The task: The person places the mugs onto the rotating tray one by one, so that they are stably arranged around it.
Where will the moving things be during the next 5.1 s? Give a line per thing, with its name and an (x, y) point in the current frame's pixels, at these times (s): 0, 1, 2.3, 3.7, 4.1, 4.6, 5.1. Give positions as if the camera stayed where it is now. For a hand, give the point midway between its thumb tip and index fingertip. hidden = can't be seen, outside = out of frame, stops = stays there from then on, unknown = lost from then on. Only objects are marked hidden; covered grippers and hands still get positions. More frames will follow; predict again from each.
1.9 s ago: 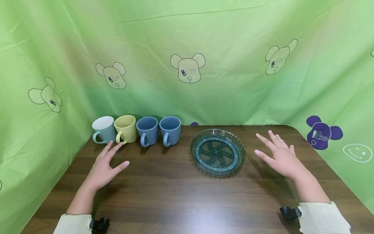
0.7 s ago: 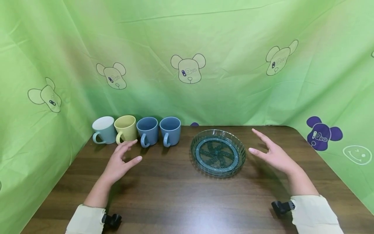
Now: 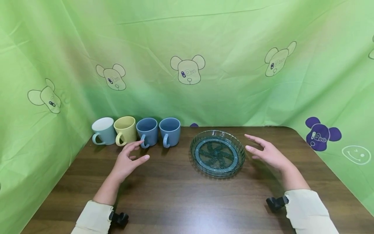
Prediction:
blue mug: (170, 132) (170, 132) (170, 131) (176, 135) (178, 134) (181, 131) (186, 129)
left hand: (156, 148) (169, 143) (178, 140) (172, 139) (174, 138) (175, 134) (179, 131)
right hand: (256, 141) (252, 145) (251, 147) stops

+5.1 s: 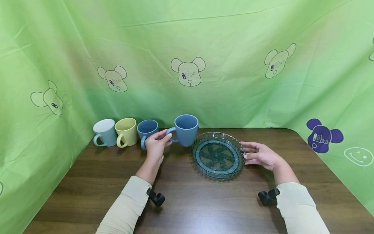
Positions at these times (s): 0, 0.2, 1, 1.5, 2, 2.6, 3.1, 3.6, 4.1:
blue mug: (186, 130) (188, 129) (196, 128) (201, 128) (206, 127) (210, 129) (211, 132) stops
left hand: (180, 132) (181, 131) (189, 128) (193, 128) (198, 125) (202, 126) (203, 128) (205, 130) (206, 130)

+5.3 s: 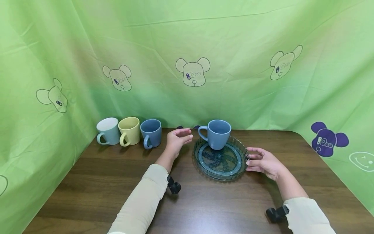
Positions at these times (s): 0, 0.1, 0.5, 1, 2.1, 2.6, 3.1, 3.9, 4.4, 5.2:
left hand: (201, 133) (200, 132) (197, 134) (195, 138) (183, 145) (174, 147) (166, 151) (156, 146) (157, 145) (154, 143)
right hand: (257, 156) (256, 157) (256, 155) (255, 150) (254, 148) (255, 149) (256, 153) stops

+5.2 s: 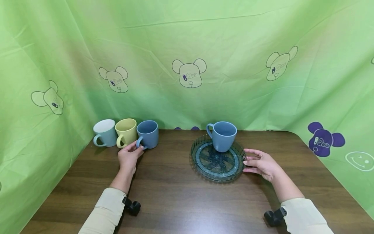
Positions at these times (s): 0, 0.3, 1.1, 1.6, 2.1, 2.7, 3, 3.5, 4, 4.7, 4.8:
blue mug: (148, 135) (147, 134) (149, 133) (153, 135) (159, 133) (166, 132) (169, 131) (176, 130) (183, 132) (192, 131) (193, 131)
left hand: (151, 144) (148, 142) (148, 141) (150, 142) (154, 140) (160, 138) (163, 136) (169, 135) (176, 135) (185, 134) (185, 134)

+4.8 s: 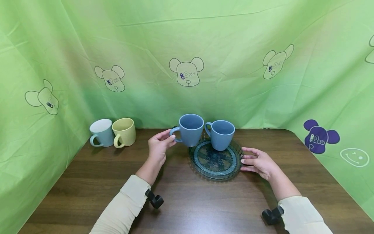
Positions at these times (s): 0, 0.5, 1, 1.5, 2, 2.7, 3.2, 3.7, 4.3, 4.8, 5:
blue mug: (191, 130) (195, 130) (199, 133) (199, 131) (200, 133) (203, 137) (203, 137) (204, 135) stops
left hand: (183, 133) (188, 133) (193, 137) (197, 139) (201, 142) (200, 146) (199, 145) (199, 143) (195, 143) (187, 143) (184, 143)
right hand: (251, 155) (251, 155) (251, 155) (251, 155) (251, 155) (251, 157) (251, 158) (253, 152) (250, 147) stops

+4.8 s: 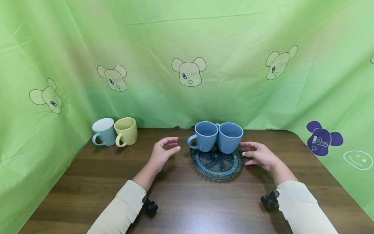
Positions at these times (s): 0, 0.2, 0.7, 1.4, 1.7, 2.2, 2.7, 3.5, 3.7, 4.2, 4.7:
left hand: (189, 143) (185, 143) (176, 143) (160, 142) (153, 143) (143, 142) (136, 143) (129, 142) stops
right hand: (251, 149) (251, 149) (252, 151) (252, 153) stops

